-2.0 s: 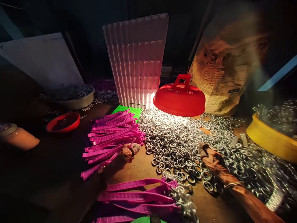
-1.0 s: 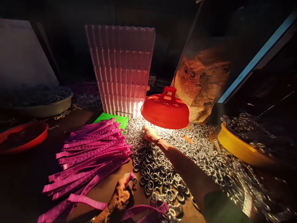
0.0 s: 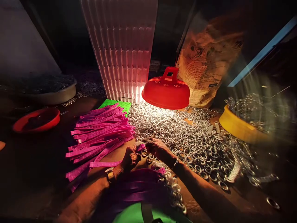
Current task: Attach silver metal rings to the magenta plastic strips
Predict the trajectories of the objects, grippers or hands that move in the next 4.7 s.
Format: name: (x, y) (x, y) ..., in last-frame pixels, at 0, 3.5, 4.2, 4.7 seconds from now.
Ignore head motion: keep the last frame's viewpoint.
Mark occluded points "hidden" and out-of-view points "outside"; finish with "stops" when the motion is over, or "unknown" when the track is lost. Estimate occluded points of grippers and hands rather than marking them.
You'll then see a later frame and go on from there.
silver metal ring: hidden (143, 143) (145, 149) (143, 149)

